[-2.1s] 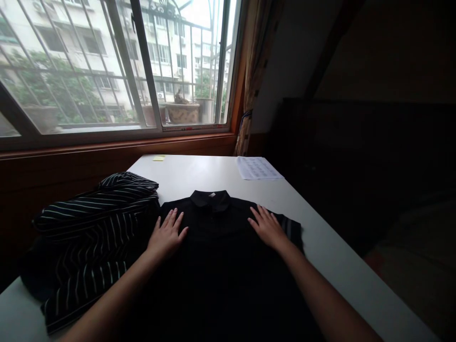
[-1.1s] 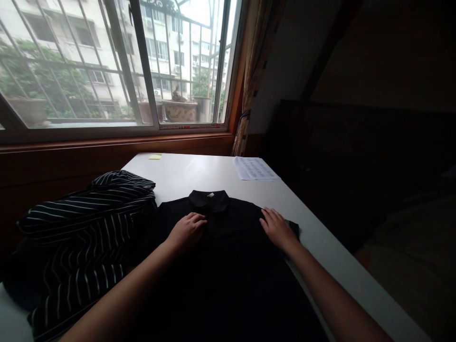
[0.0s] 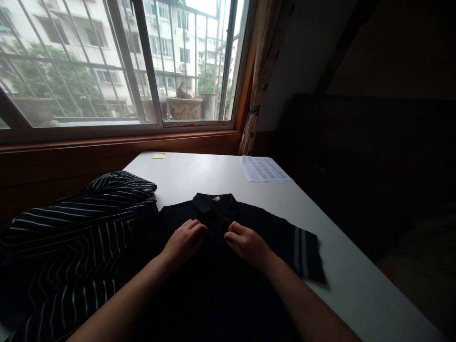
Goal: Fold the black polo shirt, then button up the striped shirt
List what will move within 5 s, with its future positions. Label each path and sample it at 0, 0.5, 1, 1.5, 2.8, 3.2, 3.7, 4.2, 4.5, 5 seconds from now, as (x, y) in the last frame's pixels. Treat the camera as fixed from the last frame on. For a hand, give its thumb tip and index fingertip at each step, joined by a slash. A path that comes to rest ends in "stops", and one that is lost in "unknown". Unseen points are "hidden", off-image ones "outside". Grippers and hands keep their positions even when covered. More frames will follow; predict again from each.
left hand: (202, 234)/(208, 233) (212, 243)/(217, 241) (214, 242)/(214, 243) (215, 239)/(213, 242) (218, 241)/(218, 239) (217, 239)/(217, 238) (217, 239)/(218, 238) (216, 236)/(218, 235) (221, 238)/(216, 237) (216, 237)/(216, 234)

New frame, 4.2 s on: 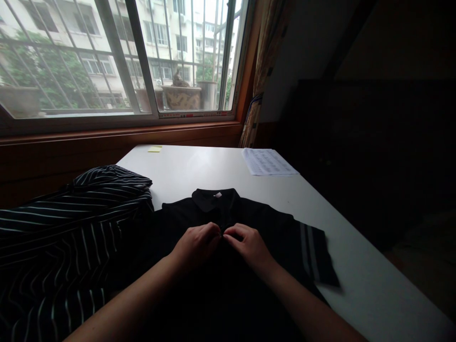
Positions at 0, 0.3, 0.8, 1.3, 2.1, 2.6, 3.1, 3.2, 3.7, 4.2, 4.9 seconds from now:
left hand: (218, 237)/(219, 235) (223, 239)/(217, 237) (218, 237)/(217, 234) (216, 237)/(217, 234) (215, 238)/(218, 233) (220, 239)/(220, 232) (217, 238)/(217, 236) (217, 237)/(217, 235) (218, 233)/(211, 231) (219, 234)/(211, 231) (217, 237)/(215, 236)

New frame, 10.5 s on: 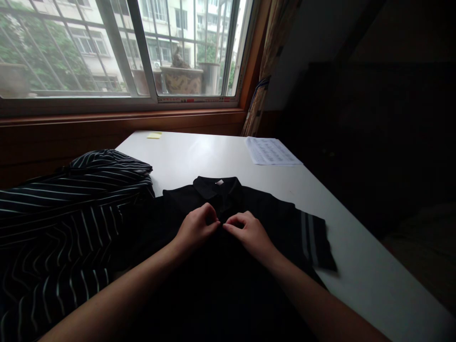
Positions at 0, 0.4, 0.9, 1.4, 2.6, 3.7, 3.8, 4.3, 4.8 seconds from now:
left hand: (217, 223)/(216, 220) (217, 223)/(216, 221) (217, 219)/(215, 218) (217, 235)/(226, 231) (215, 228)/(228, 223) (217, 233)/(226, 234) (217, 234)/(226, 235) (215, 234)/(224, 237) (212, 229)/(226, 227)
right hand: (225, 225)/(226, 227) (225, 226)/(226, 228) (233, 220)/(230, 219) (243, 213)/(241, 212) stops

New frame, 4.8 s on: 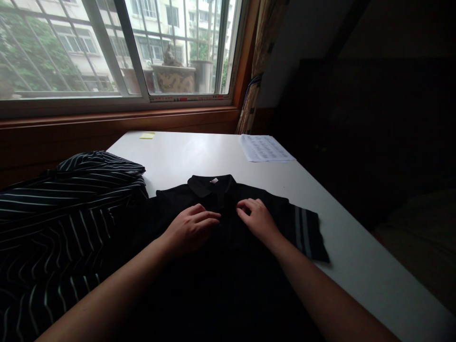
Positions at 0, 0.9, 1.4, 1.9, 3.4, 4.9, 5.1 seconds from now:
left hand: (207, 228)/(220, 225) (207, 225)/(217, 223) (206, 222)/(216, 224) (208, 223)/(215, 225) (203, 220)/(212, 210) (207, 214)/(212, 215) (213, 210)/(215, 210)
right hand: (239, 209)/(237, 209) (237, 208)/(236, 211) (222, 227)/(218, 225) (223, 227)/(220, 228) (232, 214)/(226, 213) (237, 213)/(230, 213) (237, 214)/(231, 215)

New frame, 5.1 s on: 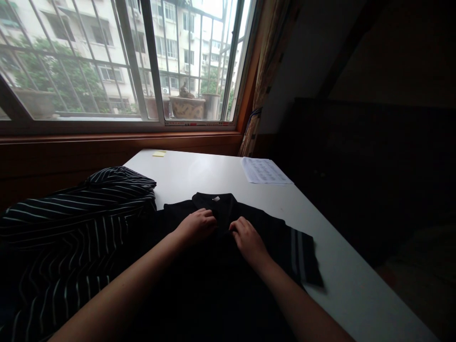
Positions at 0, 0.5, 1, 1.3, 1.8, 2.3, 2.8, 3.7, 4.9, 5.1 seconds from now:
black polo shirt: (219, 269) (214, 267) (213, 267) (215, 262) stops
right hand: (236, 231)/(230, 232) (234, 228)/(228, 229) (224, 224)/(220, 226) (225, 223)/(222, 224) (224, 225)/(226, 218) (223, 224)/(222, 225) (222, 225)/(221, 225) (222, 227)/(222, 226) (226, 228)/(224, 227) (228, 226)/(226, 225)

